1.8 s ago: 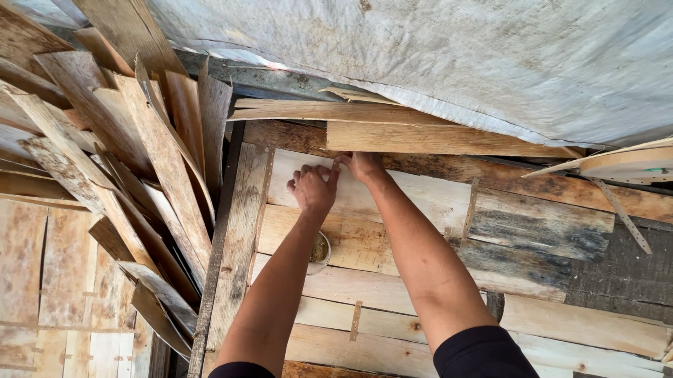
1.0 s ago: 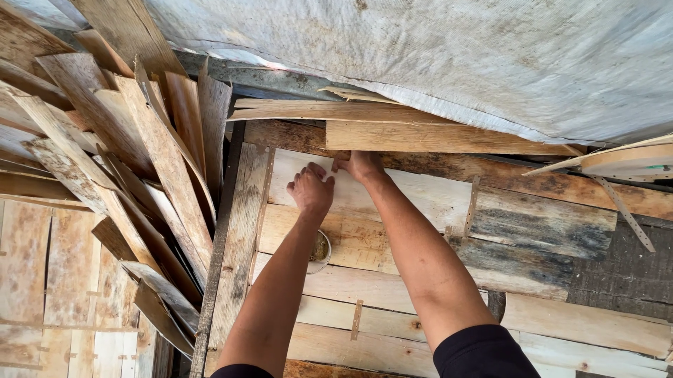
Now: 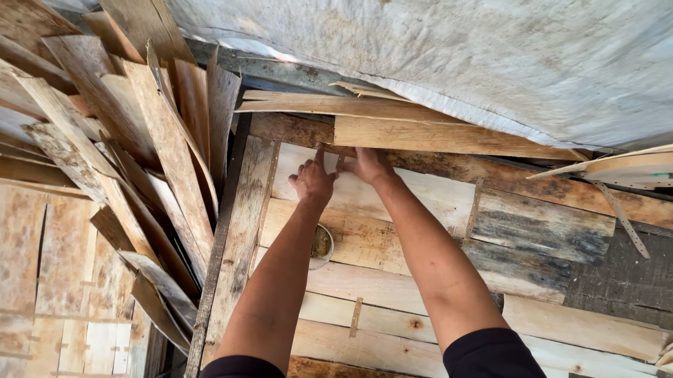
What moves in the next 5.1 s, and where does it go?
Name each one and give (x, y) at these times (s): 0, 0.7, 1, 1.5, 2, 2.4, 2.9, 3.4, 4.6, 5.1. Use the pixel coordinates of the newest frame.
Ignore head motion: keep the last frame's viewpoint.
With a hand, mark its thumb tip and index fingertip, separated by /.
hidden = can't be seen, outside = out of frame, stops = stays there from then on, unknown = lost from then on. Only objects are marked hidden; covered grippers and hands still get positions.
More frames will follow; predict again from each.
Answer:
small plastic cup with brown sponge: (320, 244) (320, 244) (320, 244) (320, 244) (320, 244) (320, 244) (310, 246) (334, 277) (418, 343) (422, 351)
strip of brown paper tape: hidden hidden hidden hidden hidden hidden hidden hidden (370, 365) (395, 367)
left hand: (337, 176)/(318, 141) (336, 177)/(318, 143) (336, 178)/(317, 143) (335, 177)/(316, 142) (334, 187)/(319, 145) (316, 190)/(306, 169) (284, 251)/(284, 238) (285, 296)/(282, 280) (365, 362)/(367, 365) (389, 359)/(389, 361)
right hand: (337, 168)/(347, 139) (338, 170)/(347, 140) (343, 138)/(351, 132) (343, 141)/(344, 137) (337, 185)/(345, 152) (349, 205)/(353, 194) (326, 250)/(331, 237) (353, 288)/(357, 272) (402, 363)/(409, 341) outside/(400, 366)

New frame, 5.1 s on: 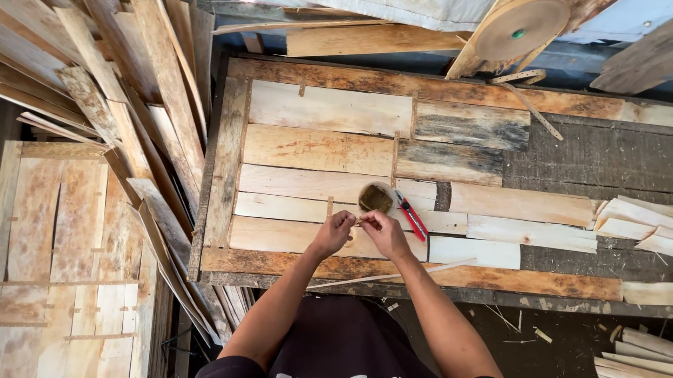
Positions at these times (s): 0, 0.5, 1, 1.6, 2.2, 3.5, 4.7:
small plastic cup with brown sponge: (376, 200) (376, 200) (373, 198) (370, 201) (369, 201) (354, 206) (354, 206)
strip of brown paper tape: (357, 220) (373, 209) (371, 201) (363, 206) (362, 213) (329, 182) (314, 152)
left hand: (353, 216)/(355, 224) (362, 211)/(356, 217) (365, 204)/(354, 209) (362, 213)/(352, 218) (356, 222)/(343, 228) (323, 193)/(319, 202) (311, 162)/(314, 171)
right hand: (360, 225)/(361, 216) (385, 205)/(386, 206) (365, 202)/(391, 189) (367, 200)/(390, 191) (369, 197)/(390, 193) (340, 167)/(344, 166) (316, 134)/(321, 133)

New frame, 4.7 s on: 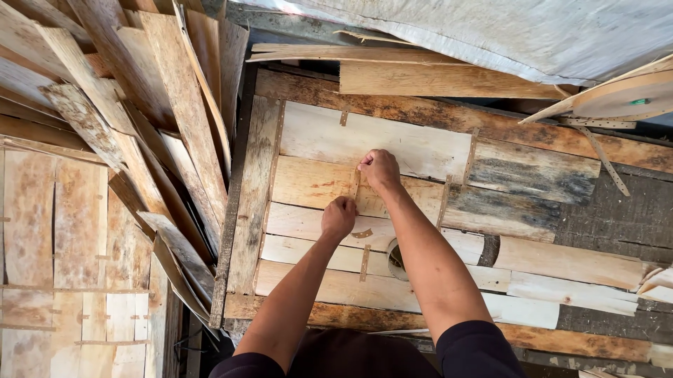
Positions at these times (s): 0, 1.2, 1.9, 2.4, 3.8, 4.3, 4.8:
strip of brown paper tape: (355, 187) (355, 185) (354, 187) (378, 206) (336, 201) (381, 255) (408, 261)
left hand: (351, 200)/(353, 208) (353, 201)/(354, 208) (355, 201)/(352, 208) (374, 206)/(371, 214) (330, 212)/(331, 220) (380, 259)/(373, 263) (401, 267)/(390, 274)
right hand: (359, 166)/(364, 166) (358, 161)/(369, 160) (351, 172)/(368, 159) (351, 173)/(368, 158) (371, 169)/(373, 164) (417, 247)/(413, 237) (424, 262)/(433, 248)

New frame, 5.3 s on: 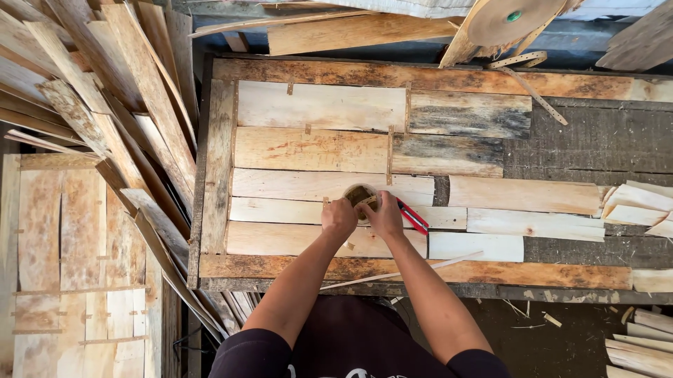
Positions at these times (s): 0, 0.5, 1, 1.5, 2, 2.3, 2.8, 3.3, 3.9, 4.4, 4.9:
strip of brown paper tape: (364, 203) (363, 201) (358, 210) (305, 197) (292, 184) (288, 180) (290, 173) (290, 178) stops
left hand: (358, 208)/(346, 213) (357, 209)/(346, 213) (357, 216)/(352, 223) (301, 208)/(302, 212) (287, 194)/(286, 197) (283, 190)/(285, 195) (285, 187)/(286, 192) (288, 188)/(287, 196) stops
right hand: (363, 205)/(378, 193) (354, 205)/(379, 194) (361, 198)/(380, 196) (369, 175)/(376, 177) (306, 190)/(307, 185) (303, 170)/(302, 165) (296, 162)/(304, 164) (290, 166)/(302, 163) stops

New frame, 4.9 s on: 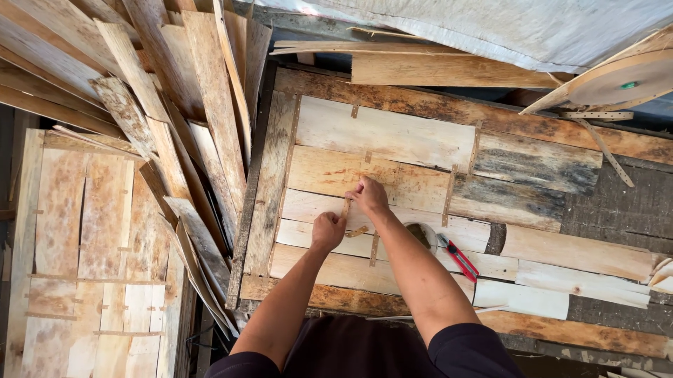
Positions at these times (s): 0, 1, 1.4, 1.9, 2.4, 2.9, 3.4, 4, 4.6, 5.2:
strip of brown paper tape: (346, 209) (344, 210) (345, 211) (348, 217) (351, 222) stops
left hand: (342, 219)/(339, 225) (343, 217)/(338, 221) (348, 220)/(346, 222) (357, 230)/(352, 228) (342, 225)/(338, 226) stops

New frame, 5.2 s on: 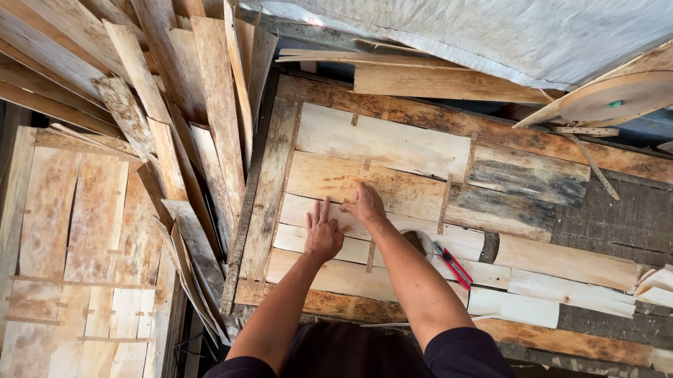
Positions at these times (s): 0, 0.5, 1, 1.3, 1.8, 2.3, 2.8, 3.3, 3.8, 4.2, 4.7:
small plastic cup with brown sponge: (417, 244) (417, 244) (417, 244) (417, 244) (417, 244) (428, 252) (484, 208) (488, 202) (488, 202) (488, 202) (476, 201)
red utility knife: (454, 266) (454, 266) (454, 266) (454, 266) (456, 266) (459, 261) (506, 226) (509, 212) (534, 208) stops
strip of brown paper tape: (346, 229) (348, 235) (350, 240) (373, 251) (383, 253) (397, 253) (431, 238) (453, 236) (479, 221) (479, 219) (475, 210)
left hand: (338, 232)/(335, 231) (337, 227)/(335, 226) (347, 245)/(343, 242) (370, 253)/(364, 252) (380, 252)/(381, 256) (394, 245)/(394, 251) (433, 241)/(431, 243) (451, 241)/(443, 240) (476, 222)/(467, 221) (477, 223)/(465, 220) (471, 221)/(456, 216)
right hand: (339, 206)/(359, 196) (345, 216)/(353, 201) (403, 230)/(403, 224) (451, 259)/(457, 250) (451, 268)/(458, 259) (440, 258)/(449, 253) (492, 216)/(496, 219) (511, 209)/(525, 202) (487, 219)/(489, 215) (489, 210)/(500, 202) (466, 214)/(506, 192)

